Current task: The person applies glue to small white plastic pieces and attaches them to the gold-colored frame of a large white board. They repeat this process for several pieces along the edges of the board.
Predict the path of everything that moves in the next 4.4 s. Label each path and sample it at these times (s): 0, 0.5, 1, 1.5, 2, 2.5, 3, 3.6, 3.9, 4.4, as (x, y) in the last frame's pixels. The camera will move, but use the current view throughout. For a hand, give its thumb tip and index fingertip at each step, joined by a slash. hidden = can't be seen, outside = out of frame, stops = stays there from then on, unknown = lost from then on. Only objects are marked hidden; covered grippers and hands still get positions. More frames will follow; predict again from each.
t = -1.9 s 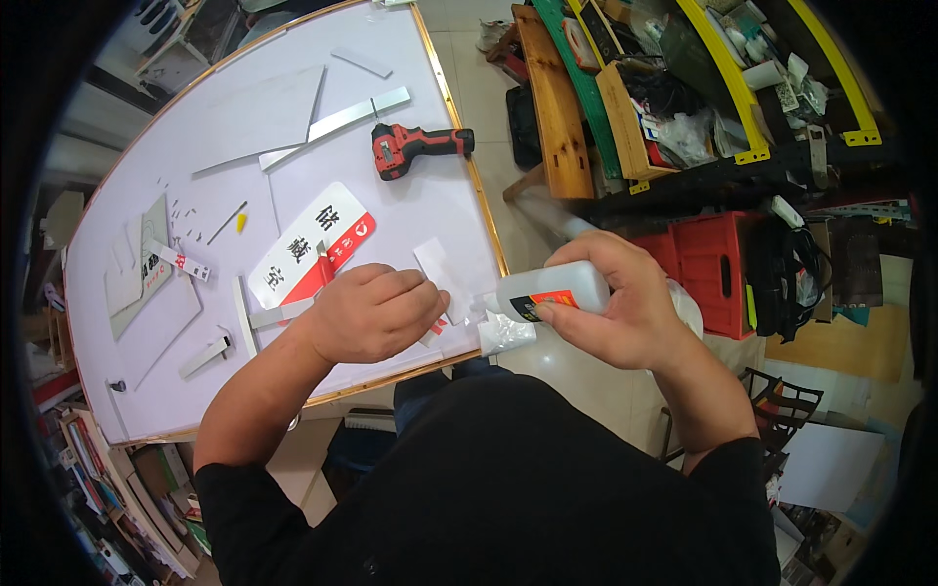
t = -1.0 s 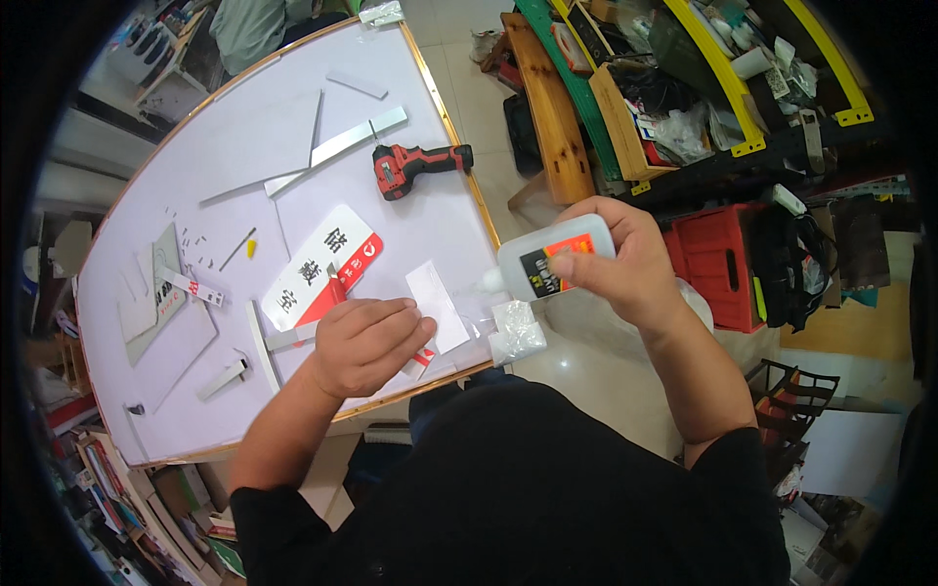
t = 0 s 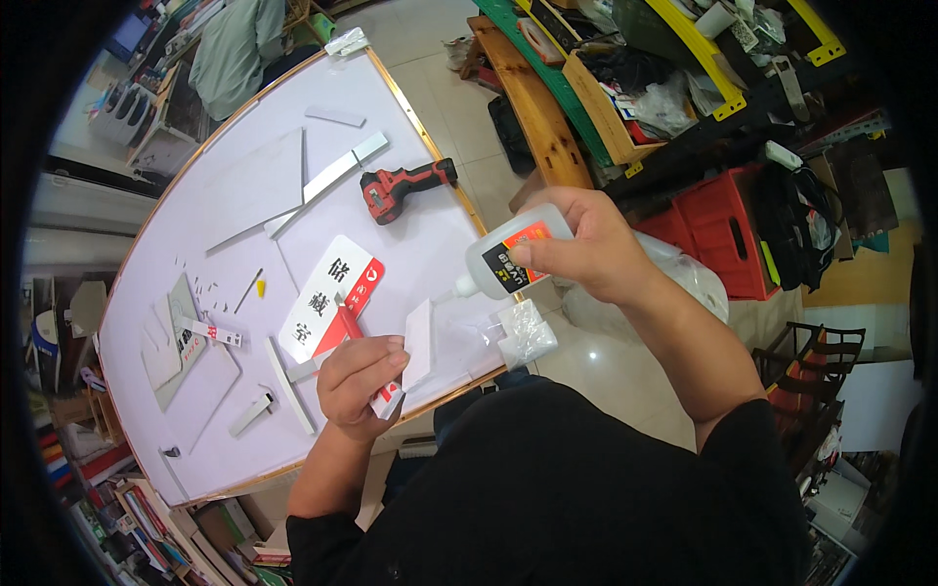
glue bottle with orange and black label: (516, 253) (528, 268) (537, 295) (527, 311) (494, 246) (417, 279) (411, 284) (435, 255) (424, 274) (427, 270)
plain white rectangular plastic piece: (418, 344) (418, 330) (436, 326) (436, 324) (408, 335) (384, 342) (388, 346) (420, 383) (418, 383) (411, 378)
small white plastic strip with red print: (388, 397) (389, 379) (416, 364) (430, 374) (411, 383) (386, 388) (386, 393) hidden hidden hidden
left hand: (403, 358)/(399, 354) (398, 346)/(400, 338) (412, 348)/(423, 330) (416, 357)/(429, 337) (395, 371)/(407, 351) (372, 370)/(380, 361) (377, 372)/(381, 362) (389, 418)/(400, 403) (386, 418)/(399, 405) (382, 411)/(393, 400)
right hand: (513, 255)/(510, 228) (525, 272)/(524, 243) (544, 302)/(547, 263) (542, 326)/(547, 283) (512, 244)/(505, 230) (452, 297)/(441, 261) (445, 303)/(432, 267) (475, 269)/(460, 225) (465, 297)/(447, 258) (467, 291)/(448, 256)

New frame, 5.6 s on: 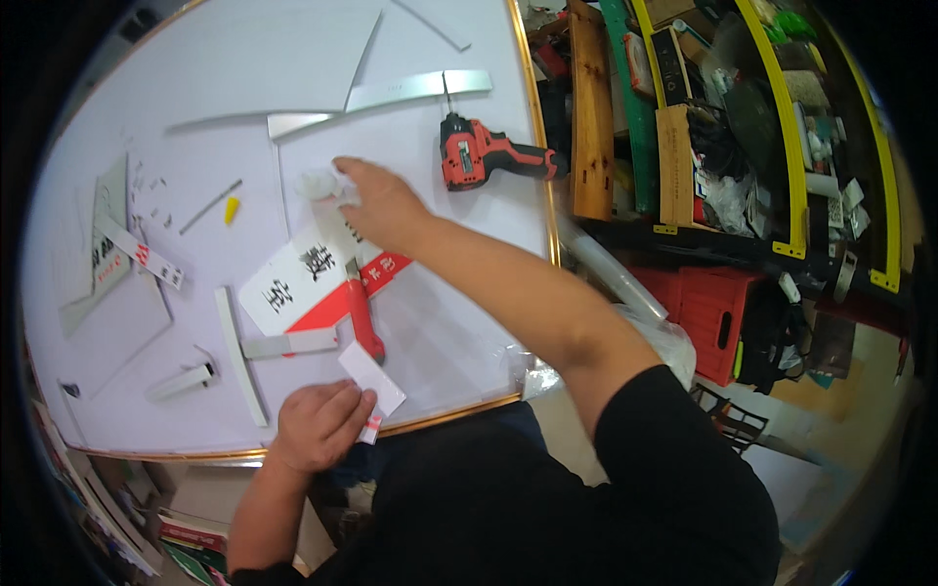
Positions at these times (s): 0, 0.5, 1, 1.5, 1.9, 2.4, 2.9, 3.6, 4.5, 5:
red and black cordless drill: (484, 152) (484, 152) (478, 152) (386, 283) (419, 282) (420, 270) stops
plain white rectangular plastic piece: (372, 378) (505, 283) (490, 308) (343, 383) (392, 291) (511, 207) (523, 191) stops
small white plastic strip with red print: (371, 426) (503, 322) (489, 350) (340, 440) (391, 353) (502, 238) (515, 220) (521, 219) (503, 190) (503, 216)
left hand: (357, 415)/(370, 393) (484, 315)/(497, 299) (471, 341)/(487, 323) (336, 416)/(334, 406) (374, 330)/(381, 310) (490, 231)/(499, 220) (500, 209)/(513, 201) (507, 211)/(511, 204) (525, 192)/(517, 188) (524, 213)/(515, 208)
right hand: (343, 204)/(338, 165) (586, 264)/(588, 255) (511, 172)/(495, 126) (448, 300)/(418, 249) (469, 305)/(452, 260) (568, 231)/(561, 227) (546, 204)/(536, 201) (543, 207)/(539, 200) (544, 205)/(539, 199) (540, 208)/(532, 204)

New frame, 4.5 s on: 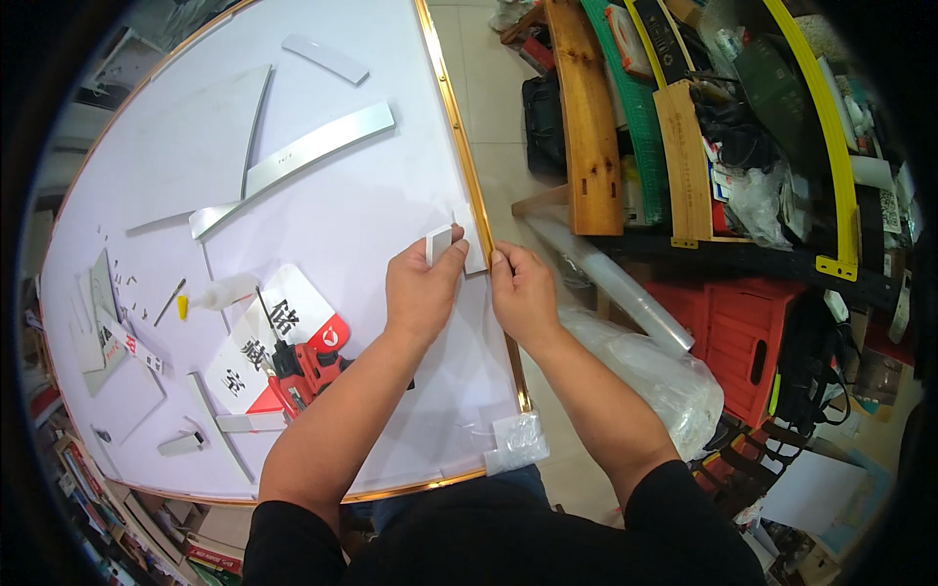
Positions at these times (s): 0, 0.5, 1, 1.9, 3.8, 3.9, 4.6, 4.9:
plain white rectangular plastic piece: (469, 239) (470, 238) (471, 238) (471, 241) hidden hidden (467, 221) (470, 216)
small white plastic strip with red print: (438, 245) (440, 278) (444, 277) (468, 235) (479, 222) (473, 217) (488, 236) (482, 237)
left hand: (463, 244)/(461, 236) (464, 272)/(460, 261) (469, 273)/(468, 265) (471, 271)/(471, 199) (454, 264)/(464, 224) (452, 262)/(460, 222) (457, 271)/(453, 241) (462, 267)/(457, 234)
right hand: (496, 253)/(493, 243) (495, 255)/(489, 249) (495, 252)/(493, 250) (493, 281)/(499, 273) (522, 271)/(524, 258) (521, 271)/(523, 258) (498, 284)/(501, 274) (493, 285)/(499, 274)

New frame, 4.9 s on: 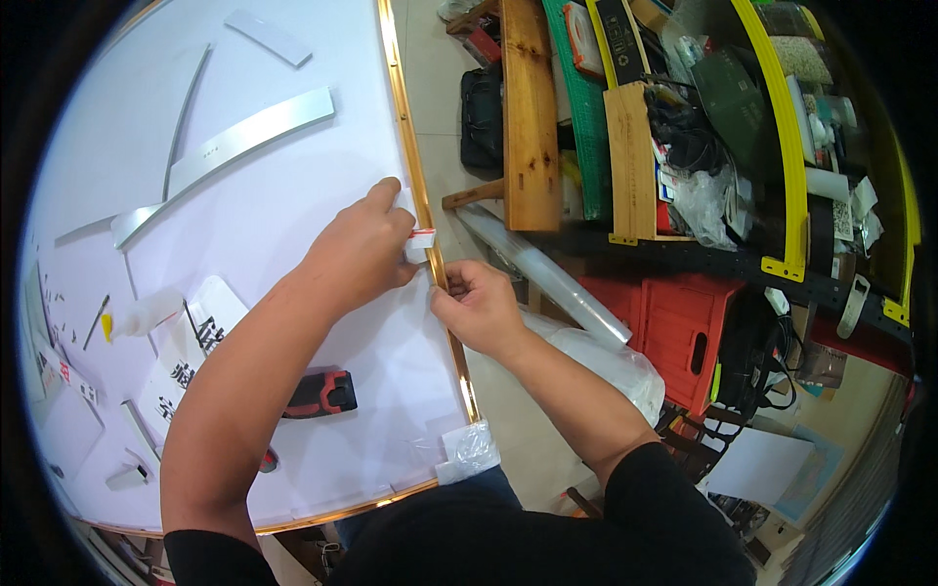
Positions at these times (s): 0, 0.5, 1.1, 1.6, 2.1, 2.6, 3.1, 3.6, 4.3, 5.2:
small white plastic strip with red print: (422, 239) (399, 241) (370, 259) (359, 249) (361, 245) (322, 290) (262, 537) (288, 538) (280, 530) (294, 539)
left hand: (400, 271)/(395, 235) (401, 263)/(390, 234) (396, 270)/(384, 226) (392, 264)/(378, 225) (396, 257)/(382, 217) (364, 288)/(344, 253) (272, 520)/(255, 506) (284, 523)/(275, 513) (287, 514)/(280, 509) (290, 527)/(282, 518)
right hand: (432, 290)/(438, 276) (431, 290)/(438, 278) (429, 289)/(434, 279) (434, 263)/(432, 275) (422, 200)/(381, 230) (420, 186)/(375, 212) (426, 179)/(400, 206) (431, 190)/(404, 204) (430, 182)/(399, 199) (411, 208)/(427, 206)

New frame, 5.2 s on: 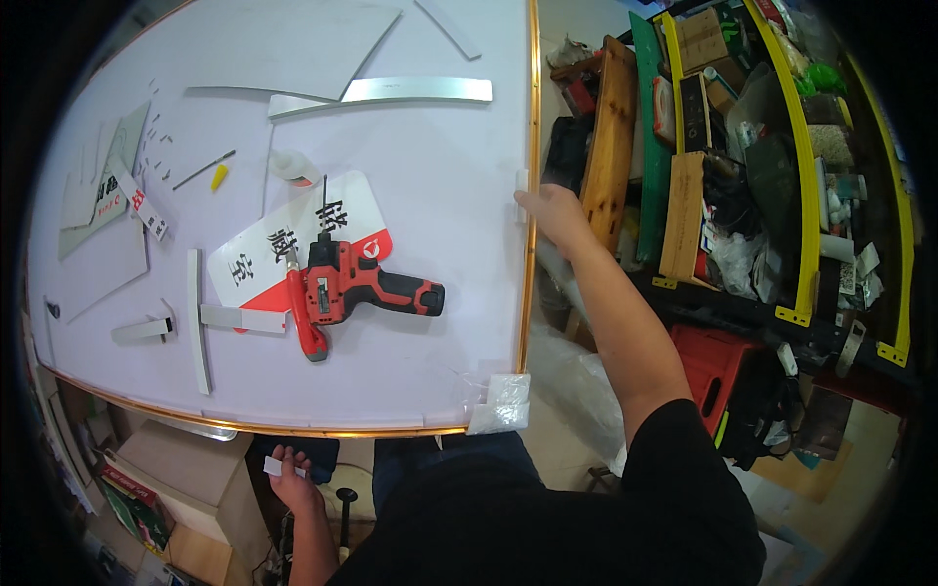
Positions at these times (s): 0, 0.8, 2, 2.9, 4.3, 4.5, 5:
glue bottle with orange and black label: (295, 168) (295, 168) (295, 168) (295, 168) (308, 155) (322, 152) (554, 284)
small white plastic strip with red print: (281, 467) (276, 467) (265, 463) hidden (292, 485) (302, 485) (350, 468)
left hand: (284, 453)/(278, 444) (279, 453)/(274, 445) (274, 452)/(268, 445) (297, 496)/(289, 494) (264, 480)/(276, 458) (274, 483)/(285, 458) (314, 466)/(335, 433)
right hand: (519, 191)/(526, 198) (513, 189)/(521, 198) (521, 157)/(519, 175) (512, 37)/(519, 57) (299, 170)/(320, 156) (305, 176)/(329, 161) (520, 304)/(528, 279)

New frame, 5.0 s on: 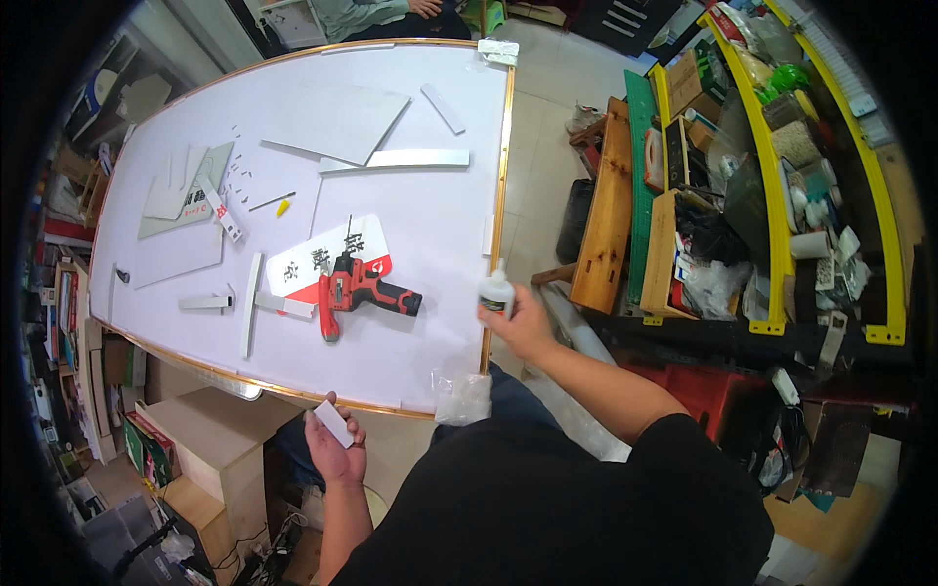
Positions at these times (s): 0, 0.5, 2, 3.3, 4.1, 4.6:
glue bottle with orange and black label: (497, 293) (540, 330) (526, 249) (547, 191) (398, 261) (411, 157)
small white plastic strip with red print: (334, 423) (383, 426) (381, 438) (371, 294) (368, 292) (391, 242)
left hand: (307, 413)/(330, 394) (391, 424)/(387, 414) (357, 435)/(371, 425) (343, 276)/(377, 259) (321, 289)/(369, 265) (351, 235)/(391, 218)
right hand: (478, 313)/(492, 298) (525, 335)/(540, 316) (518, 268)/(530, 256) (546, 221)/(535, 203) (465, 262)/(429, 215) (474, 202)/(436, 164)

